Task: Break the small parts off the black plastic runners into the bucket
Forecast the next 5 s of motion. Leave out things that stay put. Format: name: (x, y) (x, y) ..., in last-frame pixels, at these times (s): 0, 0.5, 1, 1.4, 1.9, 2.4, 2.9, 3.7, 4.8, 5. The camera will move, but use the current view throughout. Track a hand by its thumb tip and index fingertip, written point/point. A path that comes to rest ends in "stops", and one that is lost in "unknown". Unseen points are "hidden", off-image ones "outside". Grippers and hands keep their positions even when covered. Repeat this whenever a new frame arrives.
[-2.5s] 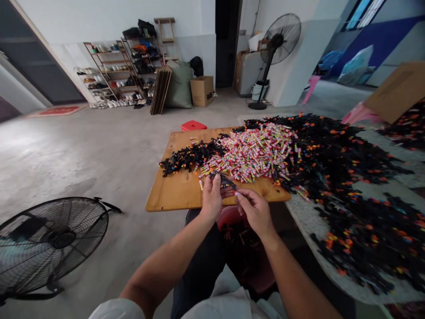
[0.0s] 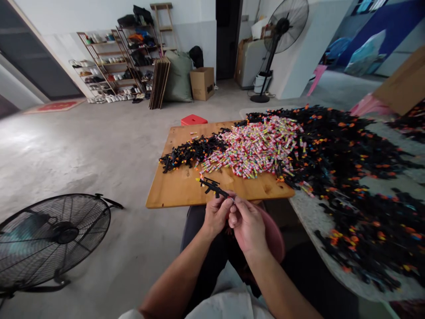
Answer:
black plastic toy gun: hidden hidden hidden hidden hidden (206, 159) (235, 196) (243, 206) hidden hidden
small pink striped tube: (201, 180) (201, 180) (200, 177) (218, 189) (237, 198) (245, 199) (247, 193) (253, 205) hidden hidden
left hand: (231, 200)/(235, 195) (186, 173)/(188, 172) (197, 163)/(195, 159) (208, 162)/(205, 157) (208, 164)/(207, 163) (208, 163)/(211, 159) (249, 203)/(248, 197) (251, 215)/(245, 207) (196, 171)/(196, 169) unknown
right hand: (234, 197)/(233, 204) (250, 218)/(250, 223) (200, 180)/(202, 177) (215, 191)/(215, 192) (236, 198)/(235, 198) (243, 197)/(242, 197) (249, 193)/(245, 192) (256, 203)/(259, 216) (250, 218)/(251, 225) (226, 191)/(223, 193)

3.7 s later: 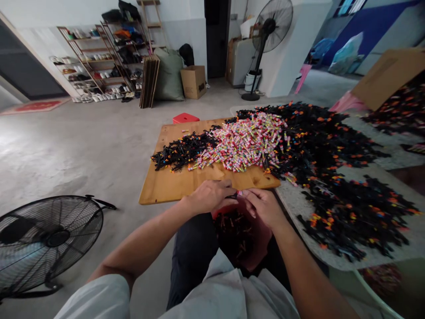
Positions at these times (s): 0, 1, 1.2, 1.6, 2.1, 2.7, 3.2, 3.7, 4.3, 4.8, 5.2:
black plastic toy gun: hidden hidden hidden (175, 176) (190, 180) (205, 185) (208, 190) (231, 218) hidden hidden hidden
small pink striped tube: hidden hidden hidden (190, 169) (200, 177) (219, 181) (219, 188) (237, 213) hidden hidden hidden
black plastic toy gun: hidden hidden hidden hidden hidden hidden hidden hidden hidden (188, 158) (194, 181)
left hand: (238, 203)/(234, 197) (188, 166)/(188, 165) unknown
right hand: (242, 191)/(246, 204) (240, 208)/(241, 215) (217, 184)/(215, 186) (192, 171)/(191, 172) (200, 177)/(199, 176) (220, 180)/(217, 180) (221, 187)/(216, 185) (235, 209)/(234, 213) (198, 169)/(198, 161) unknown

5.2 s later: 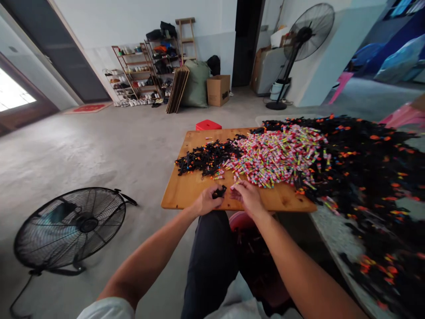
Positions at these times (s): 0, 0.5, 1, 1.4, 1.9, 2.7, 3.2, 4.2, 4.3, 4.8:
black plastic toy gun: (218, 192) (233, 196) (236, 204) (238, 204) (265, 240) hidden hidden hidden hidden hidden
small pink striped tube: (234, 185) (248, 195) (247, 199) (249, 203) (263, 234) hidden hidden hidden hidden hidden
black plastic toy gun: hidden hidden hidden hidden hidden (201, 178) (222, 180) (232, 182) (232, 183) (235, 186)
small pink striped tube: hidden hidden hidden hidden hidden hidden (230, 192) (245, 198) (245, 199) (245, 204)
left hand: (224, 201)/(224, 195) (242, 203)/(242, 196) (245, 208)/(245, 206) (246, 209)/(248, 205) (237, 210)/(239, 202) (201, 168)/(204, 174) (224, 171)/(222, 175) (236, 175)/(232, 179) (236, 176)/(232, 180) (240, 179)/(237, 183)
right hand: (233, 185)/(234, 188) (250, 193)/(251, 193) (250, 198)/(248, 197) (252, 203)/(250, 203) (262, 233)/(261, 236) (219, 181)/(218, 180) (228, 194)/(228, 191) (246, 201)/(244, 197) (246, 203)/(244, 197) (248, 208)/(245, 204)

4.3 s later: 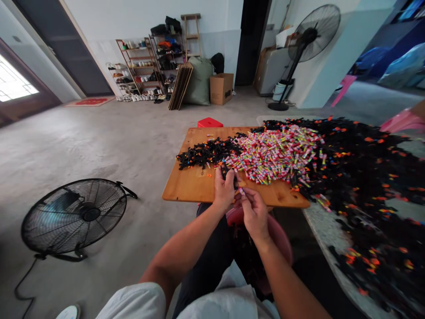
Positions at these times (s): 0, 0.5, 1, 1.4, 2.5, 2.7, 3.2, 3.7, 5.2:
small pink striped tube: (242, 191) (242, 196) (267, 243) hidden hidden hidden hidden hidden hidden
black plastic toy gun: hidden hidden hidden (205, 162) (223, 182) (225, 182) (225, 184) hidden hidden
small pink striped tube: hidden hidden hidden hidden (230, 192) (231, 193) (230, 198) (262, 239) hidden
left hand: (234, 170)/(230, 173) (238, 173)/(235, 177) (203, 163)/(205, 159) (205, 162)/(206, 162) (221, 167)/(220, 174) (221, 168)/(219, 175) (222, 172)/(221, 180) (196, 159)/(194, 157) (239, 195)/(243, 184)
right hand: (242, 195)/(241, 190) (244, 200)/(242, 197) (266, 241)/(265, 241) (251, 224)/(250, 227) (230, 193)/(229, 192) (231, 194)/(231, 194) (229, 200)/(228, 199) (265, 231)/(265, 237) (257, 187)/(257, 186)

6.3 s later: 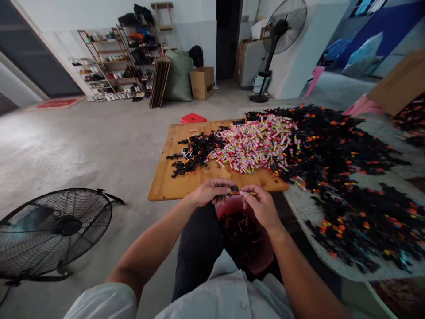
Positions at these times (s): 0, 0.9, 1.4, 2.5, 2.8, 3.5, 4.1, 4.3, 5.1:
black plastic toy gun: (229, 190) (228, 194) (226, 192) (225, 199) (224, 200) hidden hidden hidden hidden
small pink striped tube: (242, 193) (237, 196) (237, 196) (235, 203) (233, 202) hidden hidden hidden hidden
black plastic toy gun: hidden hidden hidden hidden hidden hidden hidden (189, 159) (224, 192)
small pink striped tube: hidden hidden hidden hidden hidden (220, 168) (224, 175) (232, 185) (239, 183)
left hand: (232, 191)/(236, 186) (229, 197)/(233, 193) (231, 197)/(235, 195) (237, 207)/(235, 208) (234, 208)/(233, 208) (189, 166)/(195, 160) (189, 166)/(194, 163) (193, 163)/(195, 161) (239, 192)/(235, 196)
right hand: (243, 193)/(242, 193) (240, 197)/(237, 196) (238, 196)/(236, 195) (238, 204)/(232, 202) (236, 203)/(230, 201) (222, 172)/(220, 170) (223, 175)/(225, 177) (230, 185)/(232, 186) (243, 183)/(239, 181)

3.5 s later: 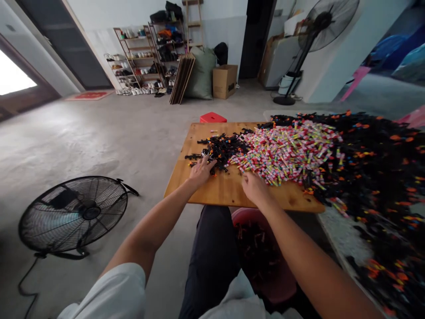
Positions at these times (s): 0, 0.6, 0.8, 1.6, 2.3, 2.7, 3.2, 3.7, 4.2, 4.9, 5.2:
black plastic toy gun: hidden hidden (211, 162) (253, 210) (255, 206) (254, 210) (251, 227) hidden hidden hidden hidden
small pink striped tube: (243, 175) (246, 184) (257, 197) (272, 201) (269, 207) (268, 212) (264, 226) hidden hidden hidden hidden
black plastic toy gun: hidden hidden hidden hidden hidden hidden hidden hidden (203, 170) (251, 194) (255, 199)
small pink striped tube: hidden hidden hidden hidden hidden hidden hidden hidden (242, 170) (270, 193) (272, 196)
left hand: (208, 169)/(215, 163) (209, 169)/(214, 166) (214, 167)/(215, 165) (276, 214)/(266, 215) (270, 220)/(264, 220) (269, 226)/(259, 227) (265, 234)/(262, 230) (203, 179)/(213, 176) (212, 170)/(210, 175) (251, 206)/(256, 199) (269, 211)/(267, 205)
right hand: (245, 180)/(242, 177) (245, 184)/(247, 185) (255, 197)/(256, 198) (278, 202)/(271, 198) (276, 208)/(268, 207) (273, 210)/(266, 211) (270, 226)/(265, 228) (252, 189)/(248, 191) (242, 171)/(241, 171) (271, 192)/(268, 190) (272, 194)/(270, 193)

